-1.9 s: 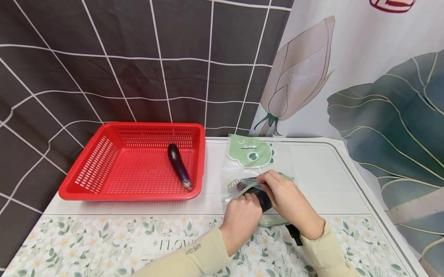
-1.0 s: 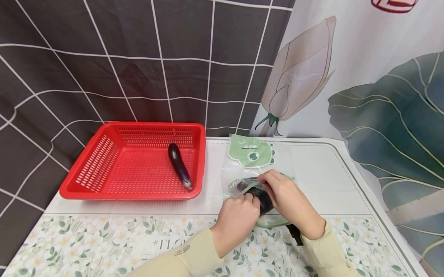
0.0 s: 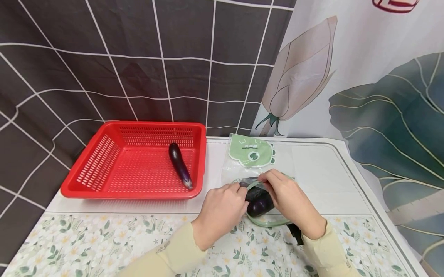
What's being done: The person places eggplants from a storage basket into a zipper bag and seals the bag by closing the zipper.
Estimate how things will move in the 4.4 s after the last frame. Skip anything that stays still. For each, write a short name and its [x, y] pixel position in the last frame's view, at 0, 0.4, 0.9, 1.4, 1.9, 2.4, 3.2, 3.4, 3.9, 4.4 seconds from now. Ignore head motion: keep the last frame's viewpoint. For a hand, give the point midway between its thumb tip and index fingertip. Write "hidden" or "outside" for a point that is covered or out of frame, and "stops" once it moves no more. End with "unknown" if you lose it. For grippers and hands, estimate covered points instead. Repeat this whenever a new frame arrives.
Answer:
left hand: [247, 199] [241, 190] [230, 181] [221, 175] [209, 167] [200, 162] [191, 162] [188, 160] [181, 157] [183, 153]

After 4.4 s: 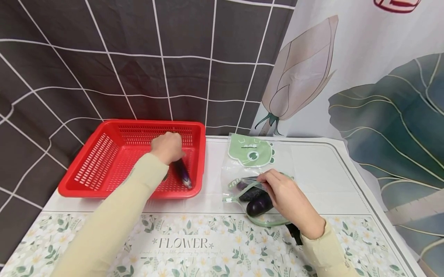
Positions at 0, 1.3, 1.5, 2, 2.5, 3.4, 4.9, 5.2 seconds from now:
slender purple eggplant: [180, 165] [179, 165] [177, 166] [174, 166] [172, 167] [173, 163] [187, 152] [195, 147]
left hand: [183, 152] [182, 157] [181, 156] [181, 159] [180, 158] [182, 152] [196, 143] [200, 146]

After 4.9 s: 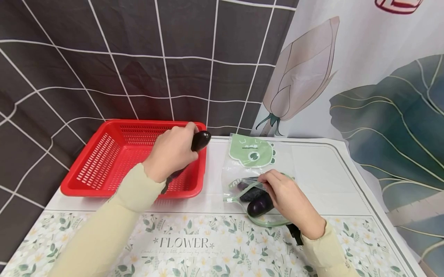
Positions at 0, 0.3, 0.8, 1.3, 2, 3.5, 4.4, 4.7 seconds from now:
slender purple eggplant: [189, 151] [198, 147] [205, 153] [212, 161] [230, 183] [256, 226] [254, 215] [252, 211]
left hand: [197, 143] [201, 146] [208, 151] [216, 161] [233, 184] [260, 221] [260, 208] [258, 203]

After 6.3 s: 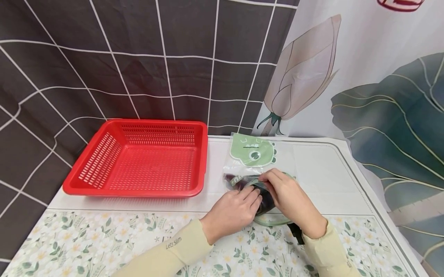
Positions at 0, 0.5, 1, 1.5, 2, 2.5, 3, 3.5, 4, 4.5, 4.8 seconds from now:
left hand: [261, 201] [260, 201] [256, 201] [255, 202] [242, 199] [227, 188] [227, 189] [231, 187] [235, 181] stops
right hand: [266, 183] [266, 182] [266, 182] [267, 182] [267, 182] [267, 182] [265, 183] [259, 186] [241, 183] stops

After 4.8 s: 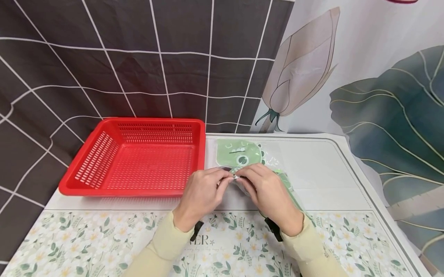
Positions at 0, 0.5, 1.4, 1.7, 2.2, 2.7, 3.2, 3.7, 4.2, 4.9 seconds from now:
left hand: [235, 178] [236, 178] [234, 175] [232, 175] [230, 174] [229, 174] [228, 173] [227, 172] [226, 171] [224, 169]
right hand: [239, 179] [243, 178] [248, 176] [248, 176] [250, 175] [251, 175] [253, 174] [255, 174] [258, 173] [265, 170]

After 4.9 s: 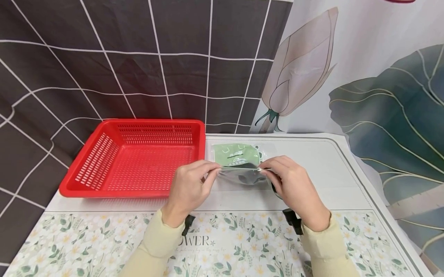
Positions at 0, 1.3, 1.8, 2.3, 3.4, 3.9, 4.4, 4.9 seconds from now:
slender purple eggplant: hidden hidden [236, 176] [235, 179] [234, 182] stops
left hand: [223, 169] [220, 167] [219, 166] [217, 165] [213, 163] [212, 161] [209, 160] [206, 158]
right hand: [264, 170] [272, 165] [274, 163] [277, 162] [280, 161] [281, 160] [285, 161] [290, 159]

